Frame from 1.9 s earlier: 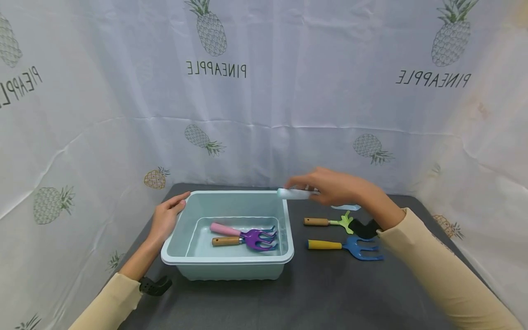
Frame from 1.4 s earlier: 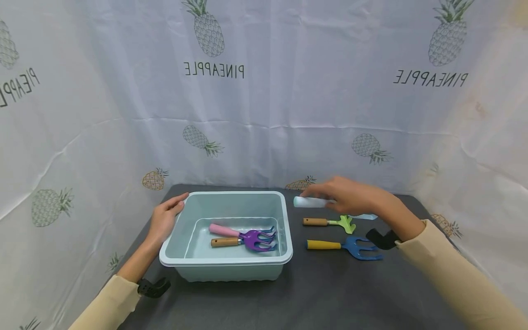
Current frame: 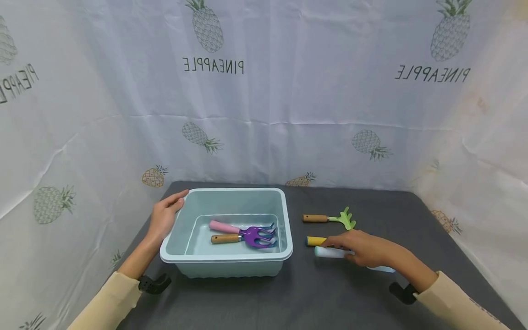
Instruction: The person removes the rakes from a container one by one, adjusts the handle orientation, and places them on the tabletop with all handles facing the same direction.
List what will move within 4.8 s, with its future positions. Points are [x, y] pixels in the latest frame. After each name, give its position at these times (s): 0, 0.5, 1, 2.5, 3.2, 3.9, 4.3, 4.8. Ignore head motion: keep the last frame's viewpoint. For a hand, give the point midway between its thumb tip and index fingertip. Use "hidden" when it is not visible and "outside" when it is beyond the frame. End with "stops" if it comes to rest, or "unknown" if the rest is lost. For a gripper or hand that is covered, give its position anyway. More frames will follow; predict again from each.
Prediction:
pale blue hand rake: [353, 255] [353, 266] [352, 272] stops
right hand: [335, 256] [332, 268] [331, 275] [328, 256] [308, 219] [263, 203] [242, 199] [224, 205]

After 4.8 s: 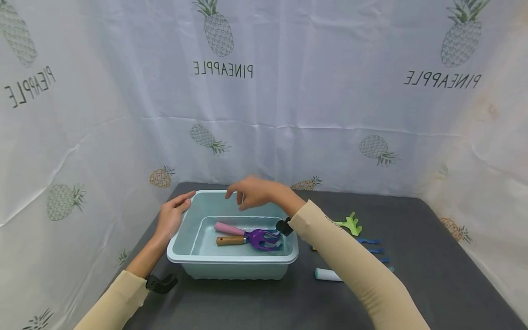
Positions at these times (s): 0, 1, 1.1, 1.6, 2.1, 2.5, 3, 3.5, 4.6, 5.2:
purple rake with pink handle: [248, 235] [248, 235] [248, 235] [247, 233] [247, 234] [247, 233] [248, 232] [248, 229] [243, 215] [240, 200]
right hand: [231, 207] [225, 226] [224, 227] [222, 226] [227, 230] [226, 230] [227, 228] [225, 228] [218, 216] [217, 200]

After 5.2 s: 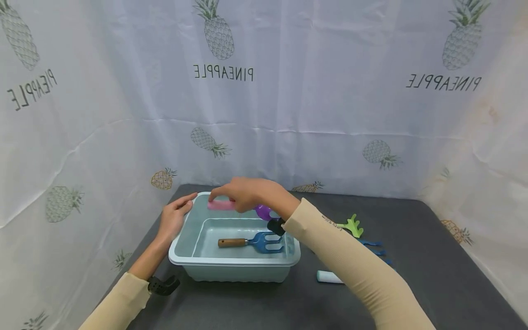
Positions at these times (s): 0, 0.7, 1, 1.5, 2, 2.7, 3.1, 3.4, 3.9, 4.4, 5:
purple rake with pink handle: [247, 207] [283, 202] [290, 193] [314, 192] [339, 194] [361, 201] [378, 209] [389, 213] [402, 223] [406, 229] [404, 230]
right hand: [222, 208] [256, 199] [263, 193] [291, 188] [317, 188] [343, 199] [360, 207] [371, 211] [387, 221] [392, 228] [392, 231]

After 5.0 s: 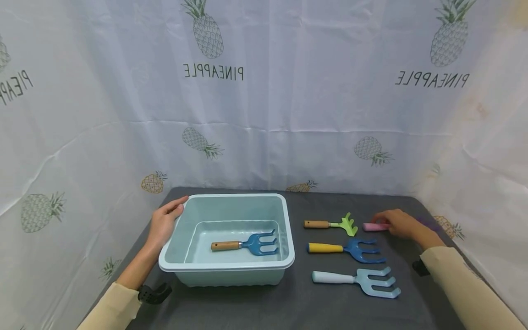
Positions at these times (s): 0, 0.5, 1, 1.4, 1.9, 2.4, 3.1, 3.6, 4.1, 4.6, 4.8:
right hand: [386, 228] [386, 228] [386, 226] [387, 216] [373, 210] [351, 202] [323, 198] [286, 199] [250, 207] [231, 216] [224, 220]

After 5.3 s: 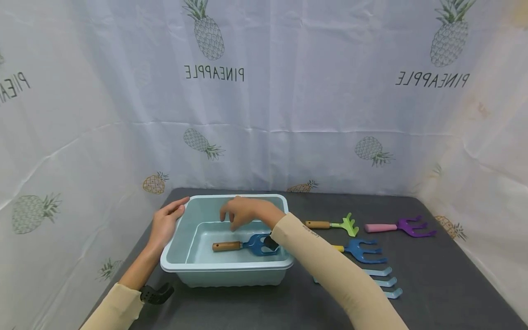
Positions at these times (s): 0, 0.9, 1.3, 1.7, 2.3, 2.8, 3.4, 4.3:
blue rake with wooden handle: [246, 245] [246, 245] [245, 245] [245, 244] [240, 237] [238, 227] [235, 217] [260, 201]
right hand: [225, 229] [226, 247] [229, 251] [229, 251] [222, 243] [219, 233] [217, 221] [242, 203]

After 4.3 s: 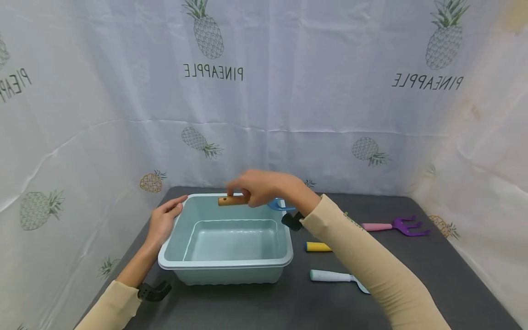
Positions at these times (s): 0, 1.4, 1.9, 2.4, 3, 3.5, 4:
blue rake with wooden handle: [258, 200] [346, 195] [379, 204] [399, 213] [423, 235] [429, 255] [425, 259]
right hand: [240, 201] [329, 195] [361, 205] [382, 215] [406, 236] [417, 257] [413, 260]

